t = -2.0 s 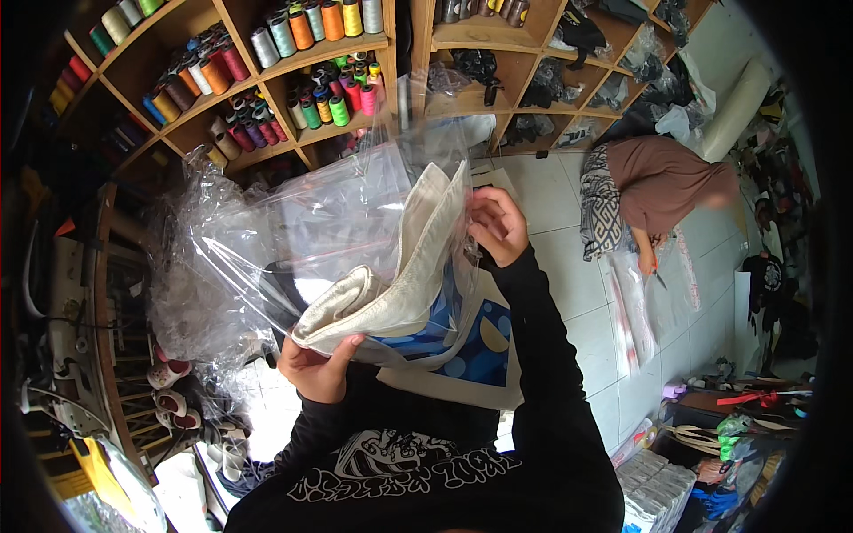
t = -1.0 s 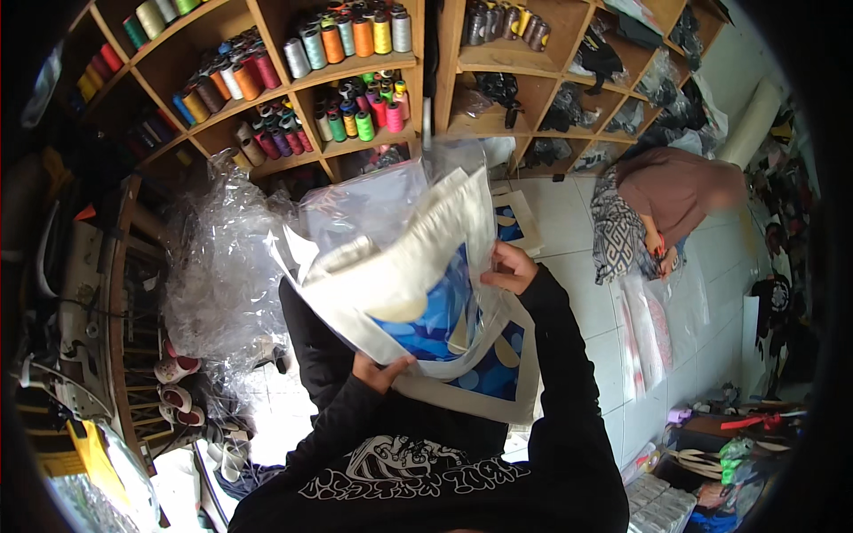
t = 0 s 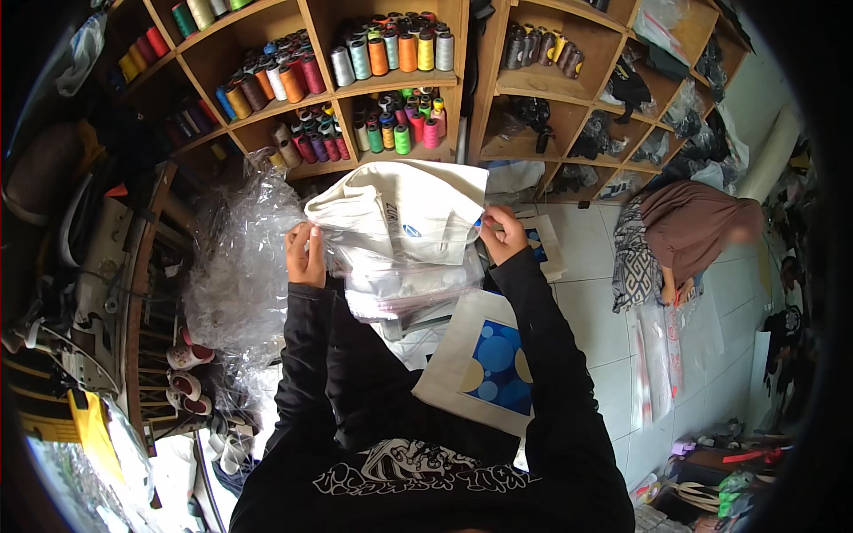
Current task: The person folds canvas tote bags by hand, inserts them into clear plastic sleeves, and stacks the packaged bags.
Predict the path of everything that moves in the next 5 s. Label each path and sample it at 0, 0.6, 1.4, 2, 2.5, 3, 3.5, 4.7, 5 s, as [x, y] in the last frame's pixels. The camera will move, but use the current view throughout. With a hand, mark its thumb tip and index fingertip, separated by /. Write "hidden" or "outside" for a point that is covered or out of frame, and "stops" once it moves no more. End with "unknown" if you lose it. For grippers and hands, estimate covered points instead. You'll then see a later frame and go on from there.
cream canvas tote bag with blue print: [397, 216] [404, 213] [391, 237] [405, 241] [408, 225] [408, 171] [407, 214] stops
clear plastic sleeve: [397, 240] [402, 240] [393, 251] [405, 252] [408, 225] [408, 171] [407, 218] [412, 222] [412, 223]
left hand: [319, 230]/[320, 226] [313, 219]/[314, 216] [255, 216]/[261, 213] [259, 220]/[265, 219] [290, 159]/[301, 164] [321, 210]/[321, 204] [393, 257]/[396, 234] [464, 289]/[464, 273] [474, 287]/[474, 275]
right hand: [479, 225]/[477, 213] [487, 223]/[486, 217] [523, 203]/[528, 204] [545, 213]/[544, 215] [519, 144]/[522, 142] [494, 190]/[495, 188] [446, 241]/[446, 223] [475, 285]/[480, 283] [478, 283]/[479, 280]

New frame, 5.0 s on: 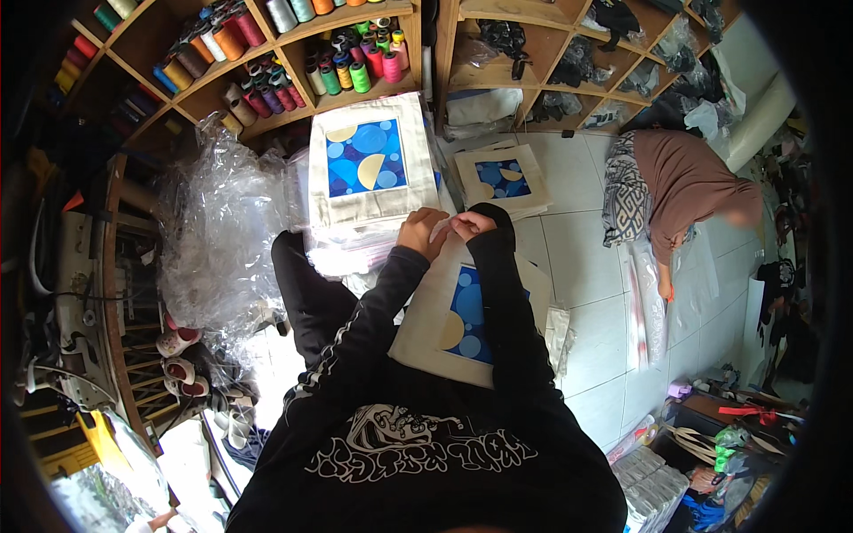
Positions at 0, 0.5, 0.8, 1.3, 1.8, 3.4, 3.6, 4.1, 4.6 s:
left hand: [447, 228]/[445, 216] [446, 225]/[442, 216] [444, 224]/[442, 219] [444, 227]/[443, 218] [441, 234]/[438, 223] [182, 339]/[186, 340] [190, 339]/[194, 340] [188, 268]/[166, 265] [215, 219]/[212, 205]
right hand: [452, 223]/[452, 220] [449, 222]/[445, 220] [448, 223]/[445, 219] [447, 224]/[443, 220] [444, 224]/[440, 220] [453, 223]/[451, 225] [452, 225]/[453, 225] [464, 231]/[470, 231] [454, 233]/[455, 214]

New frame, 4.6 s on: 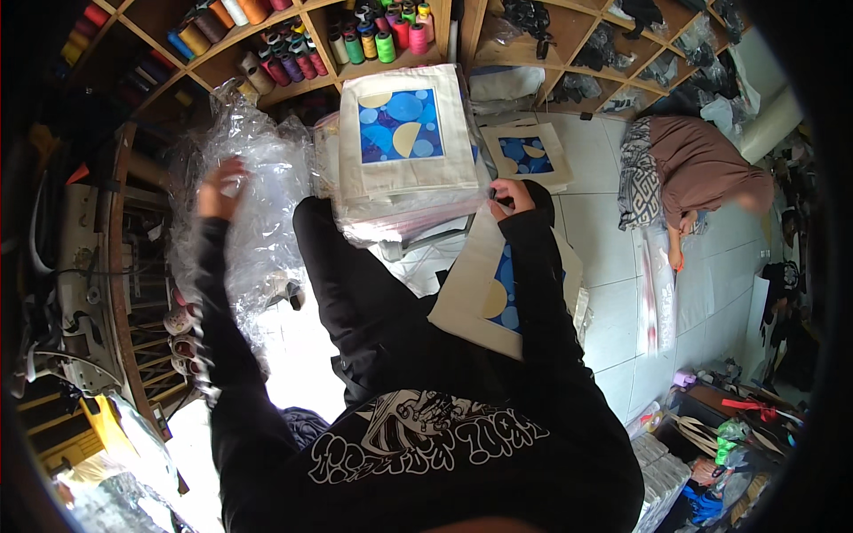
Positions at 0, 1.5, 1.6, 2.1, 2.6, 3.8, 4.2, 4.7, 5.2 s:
left hand: [223, 187]/[220, 172] [409, 186]/[408, 182] [410, 194]/[410, 187] [408, 206]/[409, 194] [388, 209]/[389, 197] [330, 207]/[329, 195] [335, 208]/[332, 202] stops
right hand: [481, 201]/[483, 182] [456, 207]/[451, 207] [456, 208]/[451, 206] [456, 227]/[452, 211] [462, 235]/[463, 229] [481, 194]/[479, 187] stops

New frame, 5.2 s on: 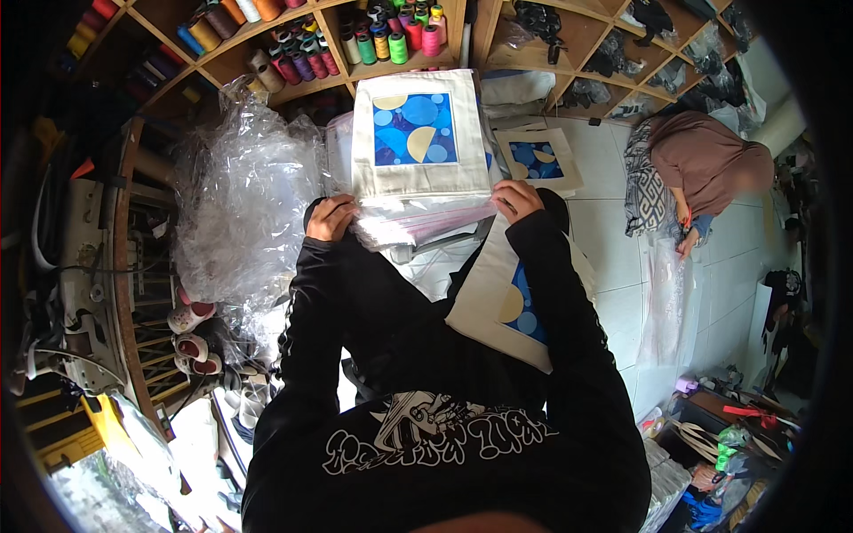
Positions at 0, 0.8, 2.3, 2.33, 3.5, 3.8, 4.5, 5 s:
left hand: [351, 213]/[353, 207] [348, 202]/[348, 202] [343, 194]/[332, 196] [339, 192]/[327, 192] [424, 162]/[412, 127] [456, 102]/[440, 65] [417, 118]/[395, 90] [369, 137]/[335, 117]
right hand: [496, 203]/[498, 199] [498, 195]/[499, 194] [500, 186]/[508, 187] [502, 184]/[510, 185] [439, 180]/[446, 151] [442, 183]/[448, 152] [434, 182]/[439, 153] [434, 180]/[441, 151]

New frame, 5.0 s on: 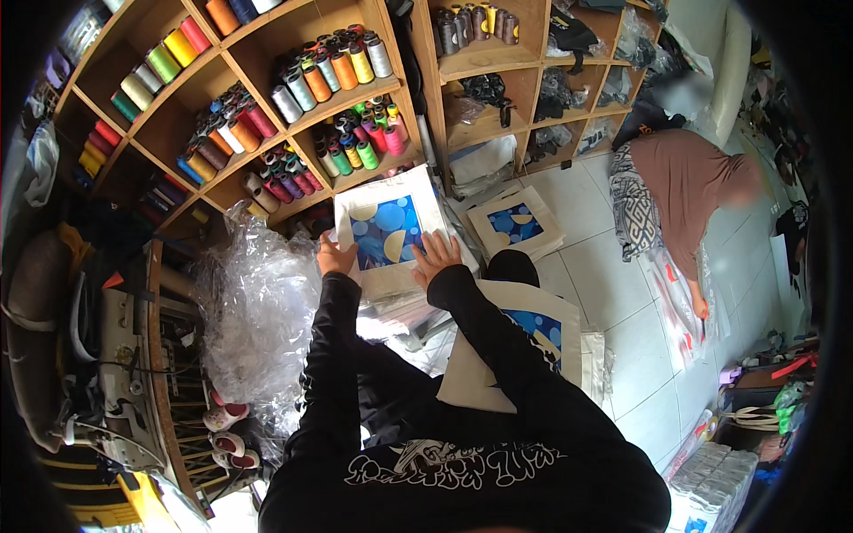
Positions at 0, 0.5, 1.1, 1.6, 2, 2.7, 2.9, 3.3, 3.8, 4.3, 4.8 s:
cream canvas tote bag with blue print: [389, 233] [391, 231] [373, 197] [567, 245] [703, 341] [586, 393] [589, 384] [597, 363] stops
clear plastic sleeve: [389, 233] [391, 231] [373, 197] [567, 245] [703, 341] [586, 393] [589, 384] [597, 363] stops
left hand: [356, 245]/[326, 232] [359, 247]/[340, 235] [347, 237]/[334, 214] [520, 343]/[549, 317] [500, 370]/[513, 331] [491, 376]/[505, 343] [491, 375]/[504, 343] [492, 376]/[506, 343] [495, 377]/[506, 344] [495, 377]/[504, 343] [474, 368]/[469, 333]
right hand: [416, 272]/[417, 246] [416, 271]/[416, 244] [416, 259]/[418, 223] [554, 293]/[557, 274] [702, 369]/[703, 363] [559, 382]/[573, 381] [578, 375]/[593, 373] [604, 368]/[628, 364] unknown

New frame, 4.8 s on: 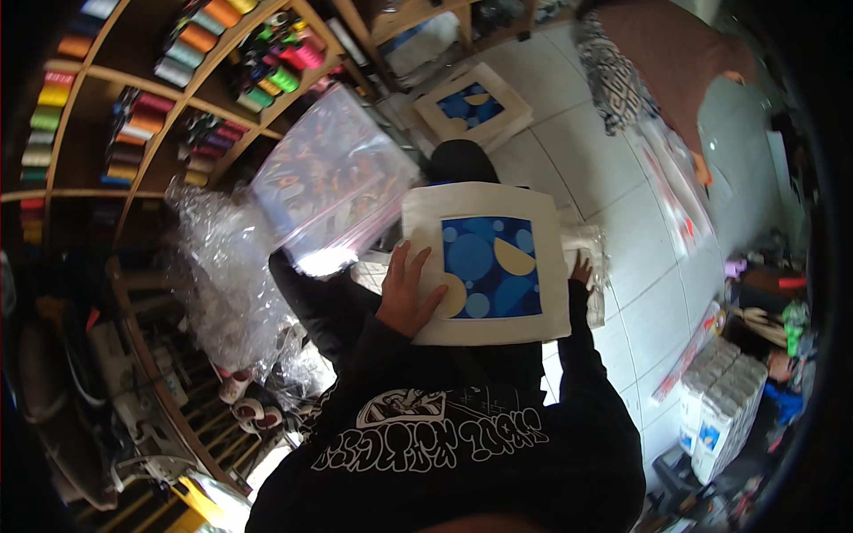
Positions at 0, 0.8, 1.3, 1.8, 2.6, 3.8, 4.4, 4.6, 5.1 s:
clear plastic sleeve: [333, 180] [329, 176] [326, 177] [327, 178] [288, 200] [267, 218] [279, 210] [292, 198] [308, 190]
left hand: [437, 289]/[421, 251] [351, 206]/[327, 184] [355, 213]/[344, 200] [342, 204]/[341, 204] [219, 224]/[226, 217] [203, 251]/[199, 247] [289, 202]/[285, 196] [302, 200]/[304, 196] [288, 202]/[272, 177]
right hand: [557, 265]/[574, 248] [433, 167]/[423, 141] [404, 230]/[392, 203] [400, 225]/[385, 193] [382, 236]/[384, 209] [320, 118]/[320, 119] [302, 219]/[272, 211] [334, 242]/[307, 226] [359, 195]/[344, 173]

